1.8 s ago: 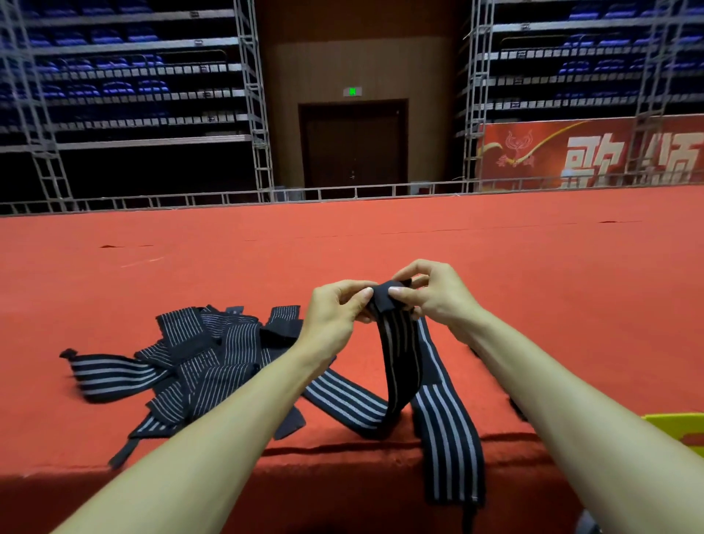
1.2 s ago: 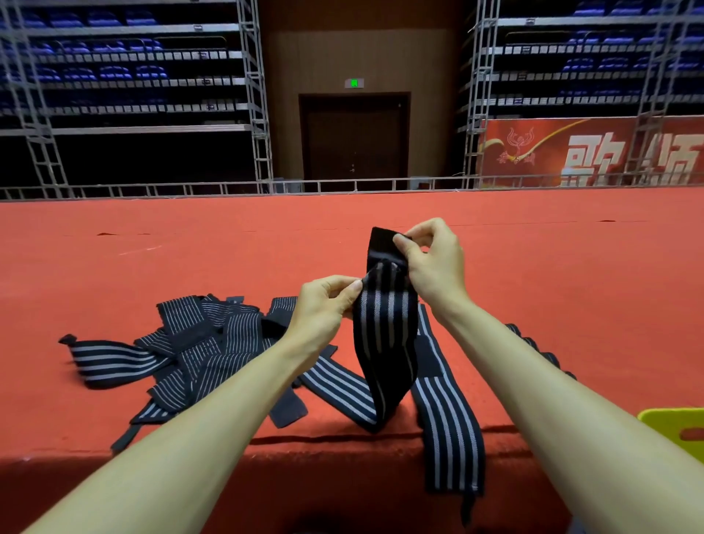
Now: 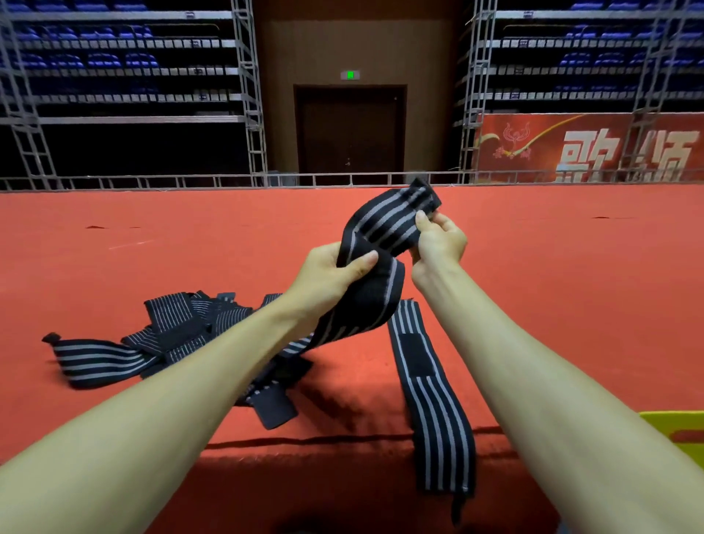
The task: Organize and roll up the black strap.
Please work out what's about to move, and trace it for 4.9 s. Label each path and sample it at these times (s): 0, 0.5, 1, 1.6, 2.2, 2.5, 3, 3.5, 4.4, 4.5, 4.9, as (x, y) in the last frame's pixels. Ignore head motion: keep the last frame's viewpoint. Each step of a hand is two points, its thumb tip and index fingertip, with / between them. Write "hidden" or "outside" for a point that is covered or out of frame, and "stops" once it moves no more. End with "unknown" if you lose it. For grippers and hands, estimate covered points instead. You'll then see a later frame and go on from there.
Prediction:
black wrap with wide grey stripes: (368, 292) (380, 337) (359, 368) (363, 368) (384, 323) (377, 327) (377, 355) (404, 360) (348, 333) (346, 344) (322, 370)
left hand: (372, 257)/(378, 258) (354, 397)/(350, 382) (305, 368)/(316, 365) (336, 377)/(353, 356) (379, 331)/(392, 323) (378, 318)/(388, 314) (366, 383)/(371, 390) (392, 360)/(406, 371) (291, 349)/(291, 342) (285, 352)/(285, 347) (276, 339)/(277, 342)
right hand: (413, 215)/(417, 212) (412, 261)/(414, 254) (379, 297)/(381, 292) (388, 297)/(386, 290) (413, 227)/(411, 219) (407, 243)/(407, 237) (413, 261)/(411, 253) (433, 261)/(429, 254) (384, 286)/(381, 280) (369, 299)/(364, 293) (316, 339)/(316, 346)

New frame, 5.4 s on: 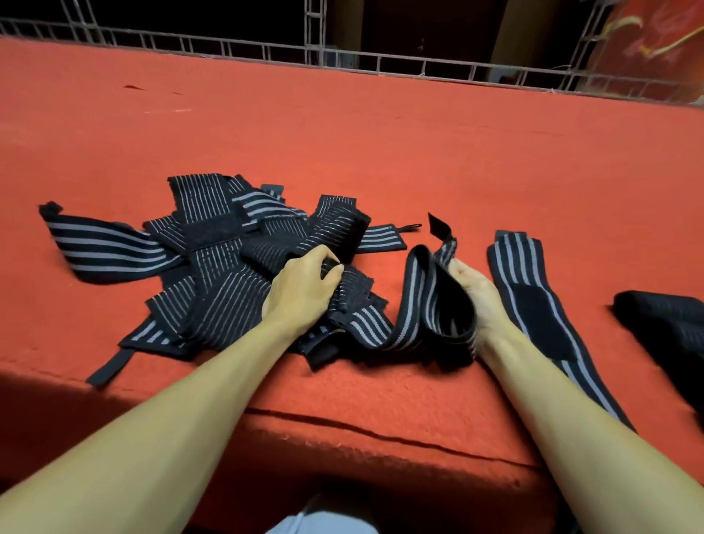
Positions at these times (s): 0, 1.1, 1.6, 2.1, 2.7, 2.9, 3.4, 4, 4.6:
black wrap with wide grey stripes: (424, 314) (512, 231) (477, 263) (438, 325) (442, 345) (429, 326) (431, 307) (444, 293) (453, 306)
black strap with thin pinstripes: (328, 237) (350, 255) stops
left hand: (339, 262)/(339, 265) (646, 339)/(581, 355) (702, 229)/(694, 276) (478, 292)/(487, 286) (461, 277)/(455, 271) (454, 305)/(434, 278) (411, 419)/(417, 386) (417, 391)/(428, 372) (381, 437)/(392, 439)
right hand: (429, 261)/(435, 268) outside (701, 125)/outside (531, 218)/(522, 203) (495, 252)/(492, 241) (505, 272)/(508, 302) (462, 459)/(482, 437) (521, 406)/(515, 377) (566, 446)/(556, 432)

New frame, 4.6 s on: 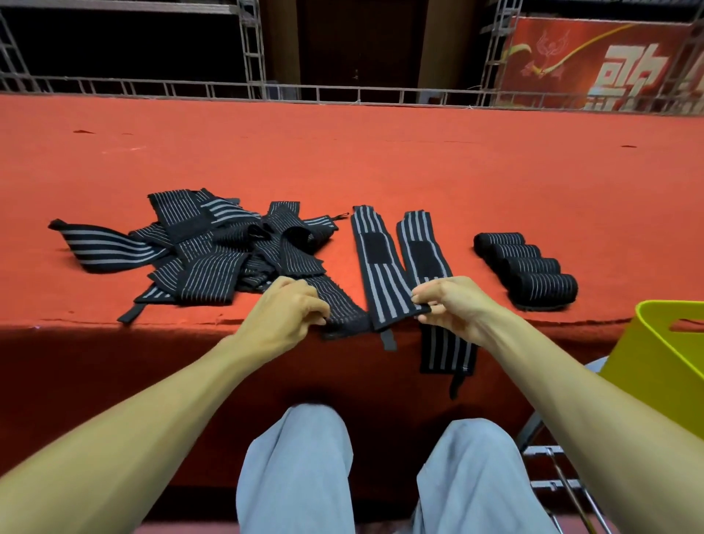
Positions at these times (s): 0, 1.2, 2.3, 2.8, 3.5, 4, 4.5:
black wrap with wide grey stripes: (381, 270) (369, 292) (362, 321) (362, 321) (362, 321) (352, 303) (352, 303)
black wrap with wide grey stripes: (429, 273) (429, 273) (423, 261) (425, 220) (386, 268) (375, 256) (377, 257)
black strap with thin pinstripes: (333, 303) (315, 318) hidden (310, 296) stops
left hand: (318, 327)/(323, 323) (365, 309)/(358, 288) (396, 224)/(393, 216) (411, 195)/(416, 194) (361, 224)/(363, 221) (353, 213)/(355, 223) (354, 207)/(356, 207)
right hand: (416, 304)/(410, 297) (422, 264)/(424, 271) (418, 201)/(417, 196) (421, 147)/(419, 137) (386, 215)/(387, 215) (373, 211)/(375, 210) (374, 212)/(375, 213)

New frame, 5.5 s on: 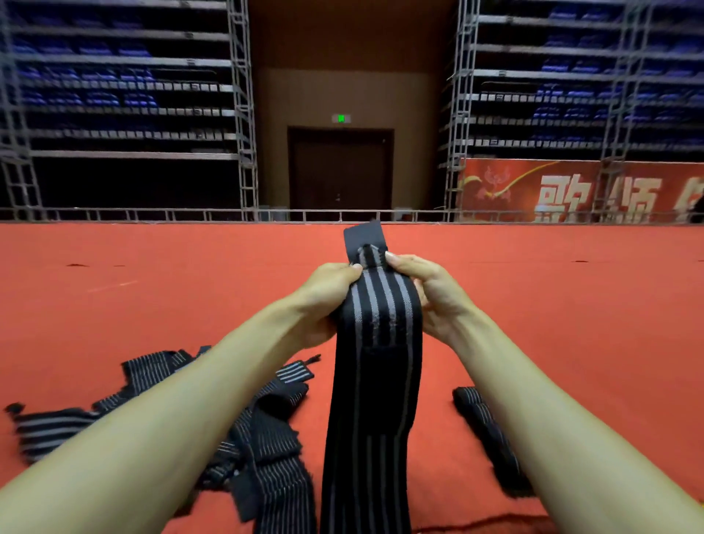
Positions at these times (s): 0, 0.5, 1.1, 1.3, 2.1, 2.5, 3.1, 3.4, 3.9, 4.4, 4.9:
black wrap with wide grey stripes: (339, 402) (351, 424) (343, 505) (340, 521) (341, 518) (339, 518) (354, 406) (359, 402) (357, 406) (355, 413) (359, 407)
black wrap with wide grey stripes: (380, 385) (387, 417) (375, 481) (373, 490) (374, 492) (375, 489) (376, 476) (375, 467) (370, 465) (369, 458) (371, 456)
left hand: (362, 269)/(382, 280) (364, 296)/(375, 294) (356, 395)/(363, 377) (355, 404)/(359, 387) (360, 416)/(356, 393) (362, 420)/(365, 399) (357, 413)/(356, 392) (354, 415)/(356, 388) (353, 394)/(354, 398) (356, 422)/(353, 387) (363, 404)/(357, 398)
right hand: (384, 255)/(376, 260) (385, 289)/(385, 292) (374, 395)/(370, 384) (373, 403)/(369, 391) (376, 389)/(371, 397) (369, 398)/(377, 401) (369, 410)/(374, 393) (369, 401)/(374, 393) (363, 417)/(371, 404) (364, 404)/(361, 398) (368, 408)/(370, 392)

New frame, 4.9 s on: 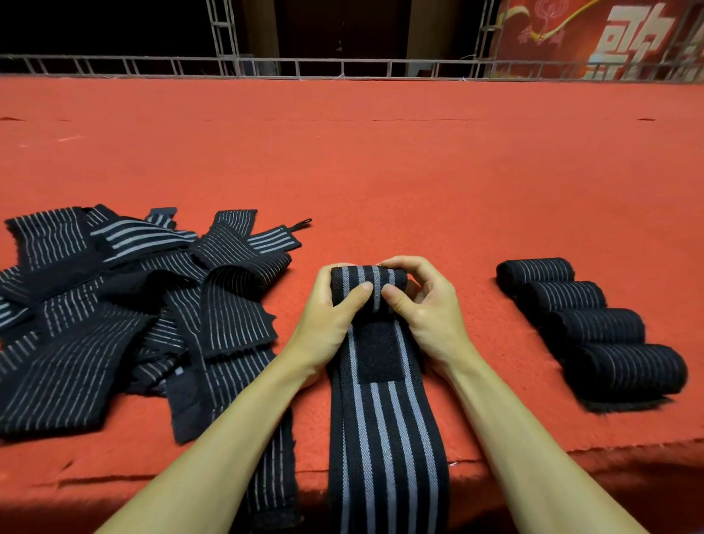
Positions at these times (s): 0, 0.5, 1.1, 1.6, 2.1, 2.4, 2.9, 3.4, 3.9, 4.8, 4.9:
black wrap with wide grey stripes: (363, 286) (359, 283) (363, 284) (367, 284) (369, 286) (362, 285) (373, 280) (359, 291) (369, 289) (473, 279) (476, 278)
black wrap with wide grey stripes: (380, 352) (381, 346) (368, 346) (364, 343) (365, 339) (367, 329) (371, 314) (363, 311) (370, 295) (476, 284) (479, 283)
left hand: (369, 283)/(360, 275) (373, 297)/(370, 261) (358, 283)/(349, 266) (367, 308)/(368, 259) (367, 266)/(357, 259) (374, 290)/(348, 251) (384, 292)/(357, 239) (366, 282)/(344, 257) (376, 300)/(352, 242) (470, 290)/(458, 257) (478, 281)/(459, 248)
right hand: (376, 289)/(382, 266) (376, 246)/(363, 274) (375, 285)/(381, 256) (395, 253)/(382, 279) (377, 281)/(376, 259) (390, 253)/(376, 249) (391, 258)/(387, 256) (376, 258)/(372, 252) (378, 272)/(385, 256) (510, 260)/(501, 243) (515, 248)/(505, 235)

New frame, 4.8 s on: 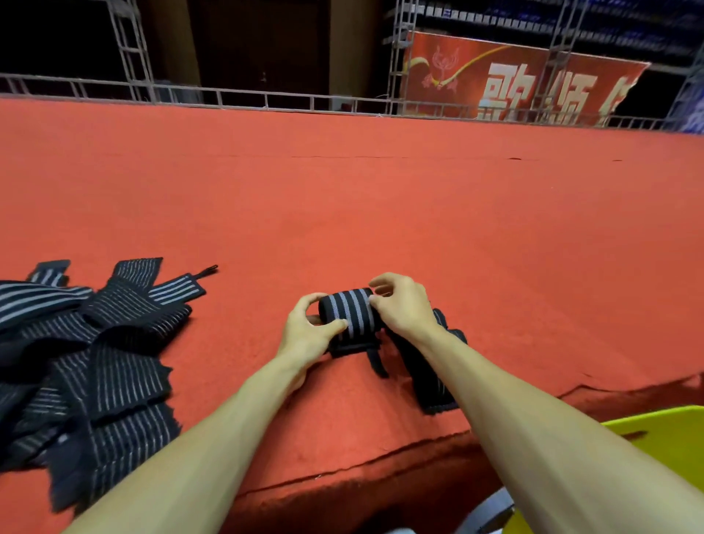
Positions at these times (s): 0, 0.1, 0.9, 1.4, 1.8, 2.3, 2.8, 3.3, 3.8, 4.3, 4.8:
black strap with thin pinstripes: (130, 336) (130, 336) (130, 336) (135, 354) (196, 329) (274, 375) (223, 325) (224, 375) (240, 379) (285, 353) (307, 434)
left hand: (346, 324)/(335, 298) (353, 315)/(339, 288) (78, 398)/(93, 376) (72, 404)/(76, 374) (132, 370)/(137, 336) (240, 399)/(251, 363) (185, 328)/(192, 328) (191, 365)/(186, 329) (224, 398)/(235, 361) (268, 359)/(277, 304) (273, 376)/(288, 367)
right hand: (375, 297)/(370, 283) (378, 287)/(373, 276) (156, 387)/(173, 380) (157, 365)/(161, 363) (229, 322)/(212, 322) (315, 329)/(310, 327) (299, 275)/(294, 276) (231, 378)/(269, 381) (260, 384)/(270, 379) (267, 246)/(305, 222) (295, 247)/(286, 263)

